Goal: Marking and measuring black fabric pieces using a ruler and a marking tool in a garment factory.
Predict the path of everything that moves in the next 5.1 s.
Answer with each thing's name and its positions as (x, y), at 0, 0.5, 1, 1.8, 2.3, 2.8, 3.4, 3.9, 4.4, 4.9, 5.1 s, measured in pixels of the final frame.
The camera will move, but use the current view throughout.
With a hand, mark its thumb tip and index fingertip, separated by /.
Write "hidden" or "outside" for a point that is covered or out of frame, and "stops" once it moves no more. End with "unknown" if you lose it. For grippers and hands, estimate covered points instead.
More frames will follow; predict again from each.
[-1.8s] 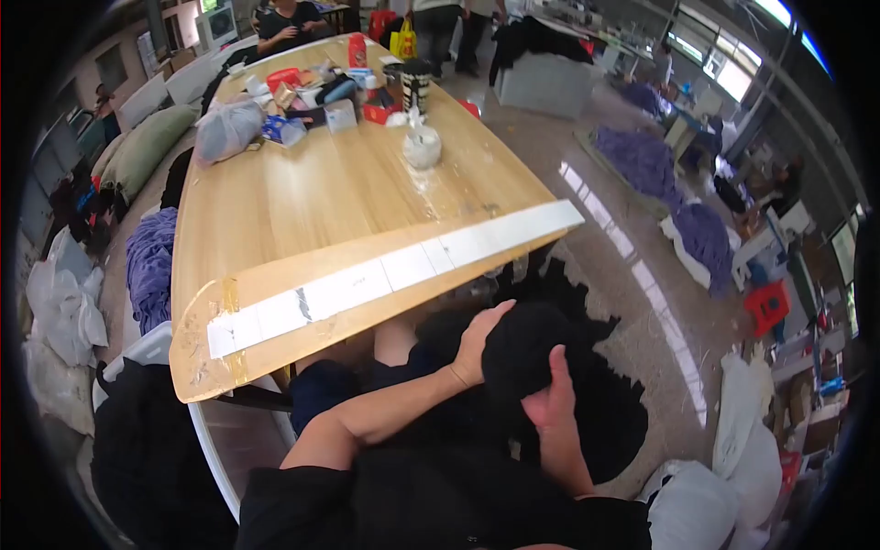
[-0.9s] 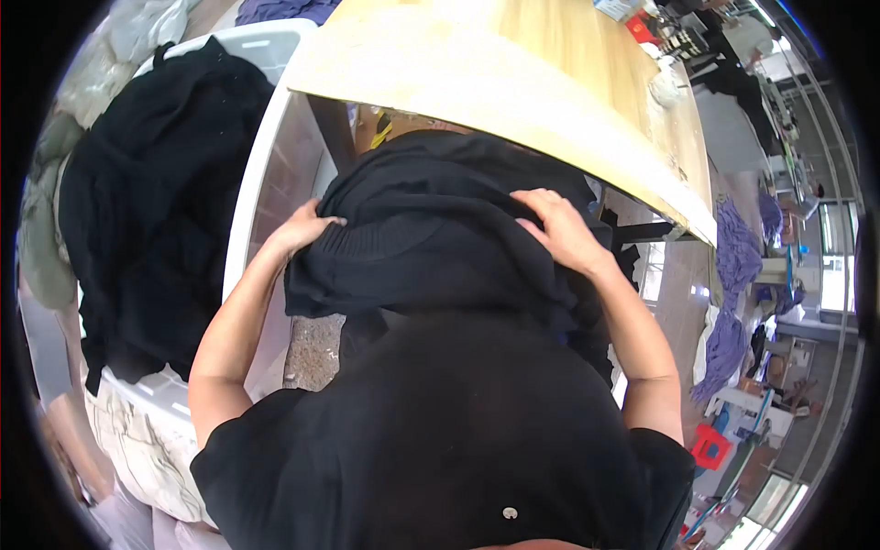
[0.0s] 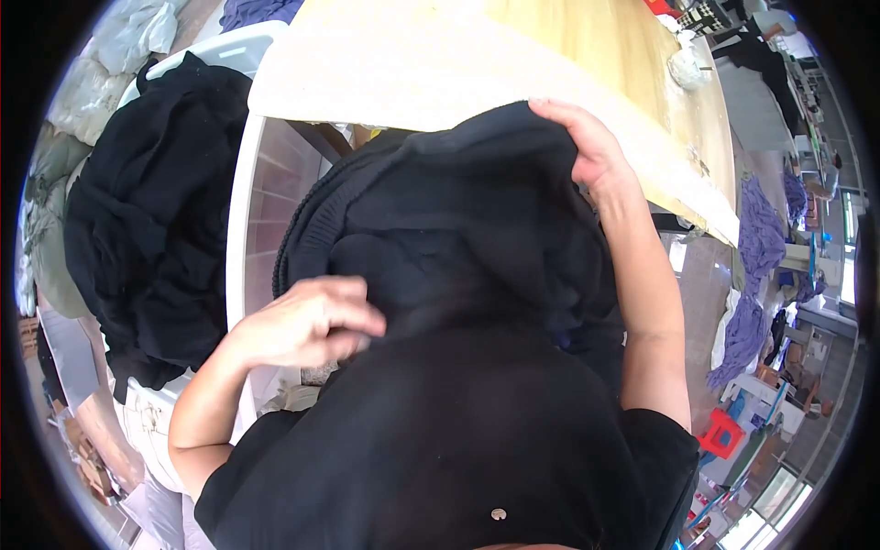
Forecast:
black knit garment: (474, 213) (516, 208) (538, 167) (498, 141) (511, 159) (528, 173) (554, 157) (532, 134) (518, 148) (525, 161) (530, 159)
thin marking stick: hidden hidden hidden hidden hidden hidden hidden hidden (721, 64) (747, 104) (761, 131)
left hand: (360, 346)/(377, 330) (461, 117)/(455, 93) (329, 67)/(348, 68) (378, 54)/(373, 59) (366, 67)/(352, 66) (608, 184)/(606, 179) (640, 202)/(654, 174) (636, 211)/(647, 175) (633, 228)/(654, 187) stops
right hand: (534, 105)/(521, 105) (607, 178)/(600, 125) (756, 256)/(763, 242) (655, 141)/(659, 146) (651, 145)/(655, 142) (649, 171)/(661, 164) (656, 176)/(664, 172) (693, 70)/(705, 65) (691, 64)/(689, 73) (722, 75)/(712, 74) (740, 143)/(732, 140)

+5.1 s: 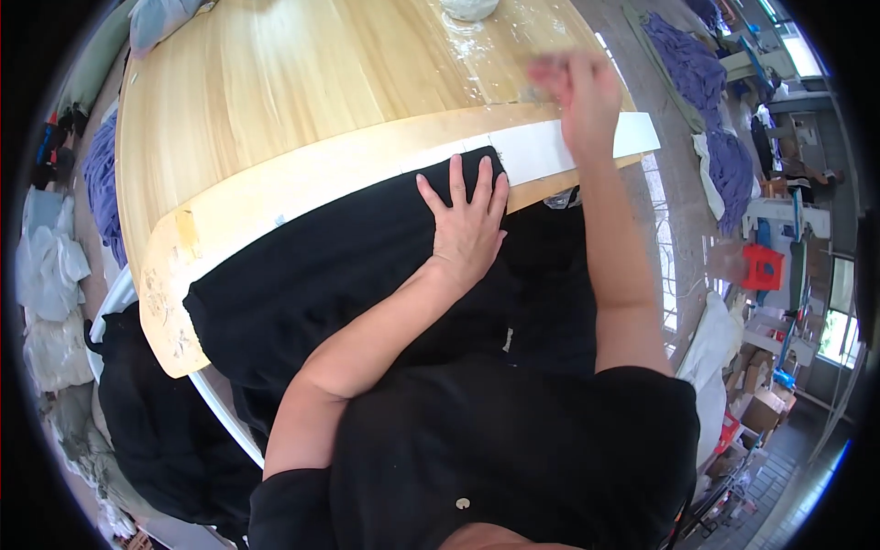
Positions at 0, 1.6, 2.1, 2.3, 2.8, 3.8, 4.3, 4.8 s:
black knit garment: (351, 268) (343, 273) (334, 283) (334, 281) (322, 263) (299, 321) (306, 321) (300, 381)
thin marking stick: (553, 69) (306, 230) (232, 267) (226, 259) (218, 248) (439, 148) (381, 185) (345, 120)
left hand: (500, 235)/(501, 180) (498, 205)/(501, 169) (520, 206)/(516, 167) (520, 203)/(516, 164) (514, 206)/(501, 166) (219, 329)/(194, 315) (256, 364)/(256, 361) (257, 377)/(256, 372)
right hand: (573, 52)/(562, 53) (299, 237)/(303, 229) (234, 272)/(231, 267) (226, 269)/(228, 261) (218, 259)/(209, 249) (427, 198)/(414, 175) (404, 233)/(397, 229) (300, 72)/(283, 31)

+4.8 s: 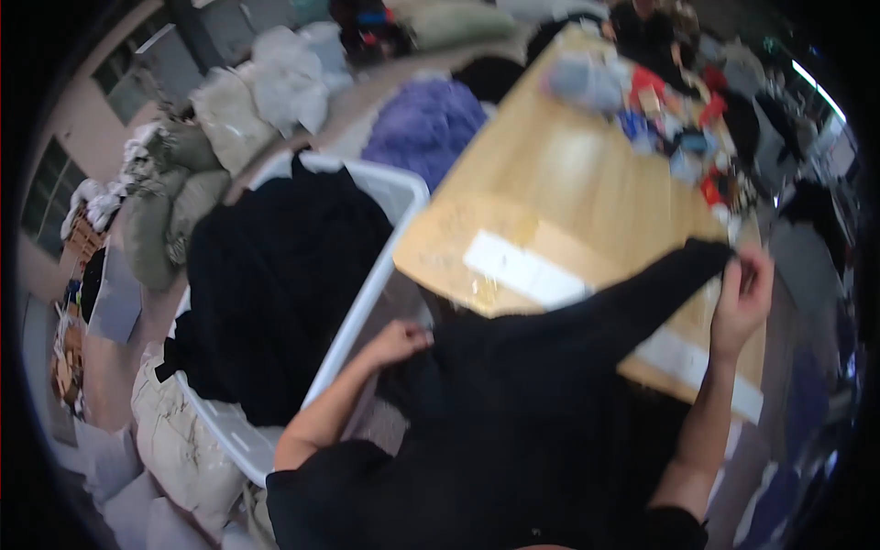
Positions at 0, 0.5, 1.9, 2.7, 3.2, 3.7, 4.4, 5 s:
black knit garment: (536, 364) (536, 358) (710, 329) (660, 318) (723, 325) (696, 187) (605, 246) (598, 254)
thin marking stick: (692, 281) (734, 223) hidden (743, 235) hidden hidden (687, 324) (692, 325)
left hand: (432, 336)/(428, 334) (436, 354)/(428, 340) (671, 319)/(655, 320) (666, 153)/(668, 166) (650, 320)/(637, 328) (664, 108)/(671, 112) (499, 232)/(496, 236) (492, 250)/(487, 254)
right hand: (736, 264)/(744, 253) (719, 251)/(724, 242) unknown

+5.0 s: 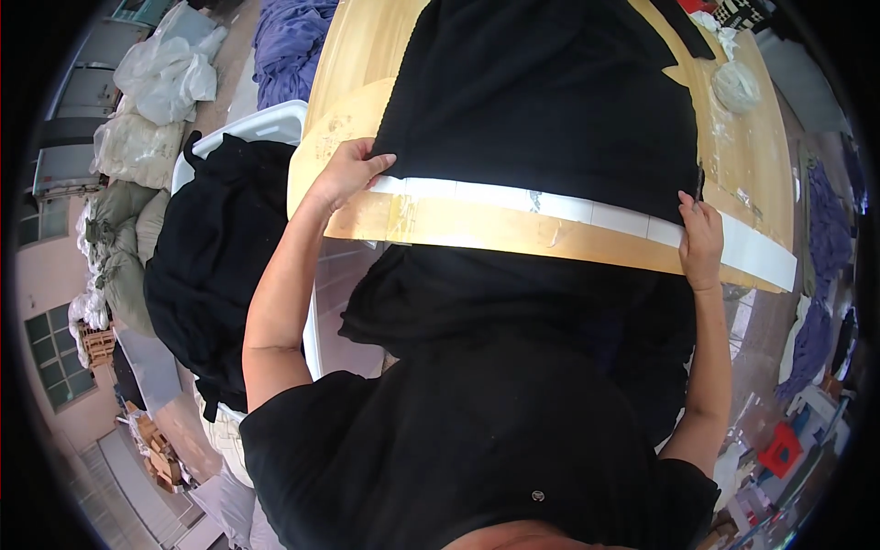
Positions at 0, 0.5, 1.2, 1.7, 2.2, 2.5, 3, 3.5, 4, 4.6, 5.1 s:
black knit garment: (536, 110) (542, 109) (573, 109) (614, 126) (621, 112) (596, 102) (578, 121) (575, 126) (576, 118) (557, 117) (546, 114)
thin marking stick: (700, 181) (698, 182) (702, 193) (743, 221) (761, 140) (763, 94) (774, 129) (784, 173) (722, 248) (678, 223) (623, 197)
left hand: (394, 158)/(389, 167) (384, 155)/(384, 159) (675, 235)/(683, 225) (680, 245)/(693, 241) (676, 291)/(693, 250) (668, 298)/(691, 261) (677, 289)/(698, 257) (671, 286)/(695, 257) (672, 281)/(698, 255) (665, 263)/(681, 241) (692, 266)/(701, 244)
right hand: (690, 220)/(686, 205) (687, 220)/(684, 205) (698, 239)/(696, 215) (721, 243)/(727, 219) (766, 195)/(773, 182) (767, 96)/(762, 94) (760, 74)/(753, 78) (803, 180)/(795, 173) (723, 246)/(727, 246) (673, 222)/(680, 220) (610, 194)/(621, 191)

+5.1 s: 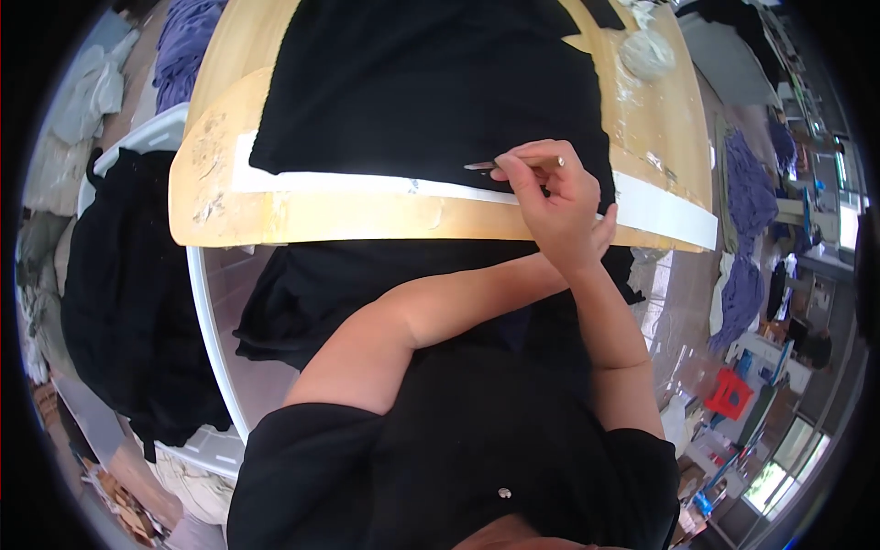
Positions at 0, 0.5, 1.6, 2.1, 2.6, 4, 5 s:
black knit garment: (433, 89) (426, 78) (462, 49) outside (136, 290) (117, 298) (117, 298)
black knit garment: hidden hidden hidden hidden hidden (404, 280) (352, 339)
thin marking stick: (512, 164) (401, 137) (650, 56) hidden hidden hidden hidden
left hand: (602, 235)/(611, 211) (607, 249)/(615, 222) (383, 19)/outside unknown
right hand: (496, 162)/(508, 158) (385, 140)/(398, 133) (663, 63)/(663, 56) (691, 137)/(700, 115) (476, 249)/(460, 218) (448, 368)/(443, 359) (571, 330)/(576, 319)

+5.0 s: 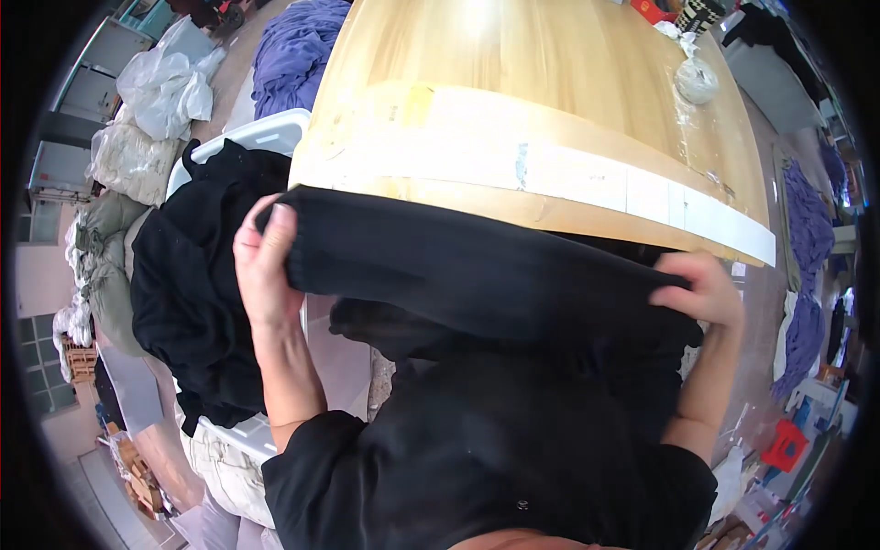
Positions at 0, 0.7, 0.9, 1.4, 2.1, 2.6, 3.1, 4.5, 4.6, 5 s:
black knit garment: (481, 275) (514, 221) (518, 225) (545, 246) (548, 221) (555, 190) (526, 221) (524, 218) (537, 211) (504, 226)
thin marking stick: hidden hidden hidden hidden hidden hidden (709, 71) (682, 201) (661, 191) (614, 174)
left hand: (286, 206)/(302, 193) (389, 154)/(385, 157) (394, 154)/(387, 158) (591, 201)/(606, 176) (651, 236)/(671, 212) (659, 250)/(670, 220) (661, 259)/(674, 224) (659, 249)/(670, 222) (669, 201)/(666, 195) (656, 243)/(671, 216)
right hand: (654, 303)/(657, 295) (680, 189)/(681, 194) (678, 189)/(680, 193) (670, 209)/(681, 199) (672, 211)/(683, 205) (702, 82)/(703, 77) (714, 67)/(713, 73) (682, 203)/(690, 198) (661, 194)/(669, 188) (611, 179)/(616, 168)

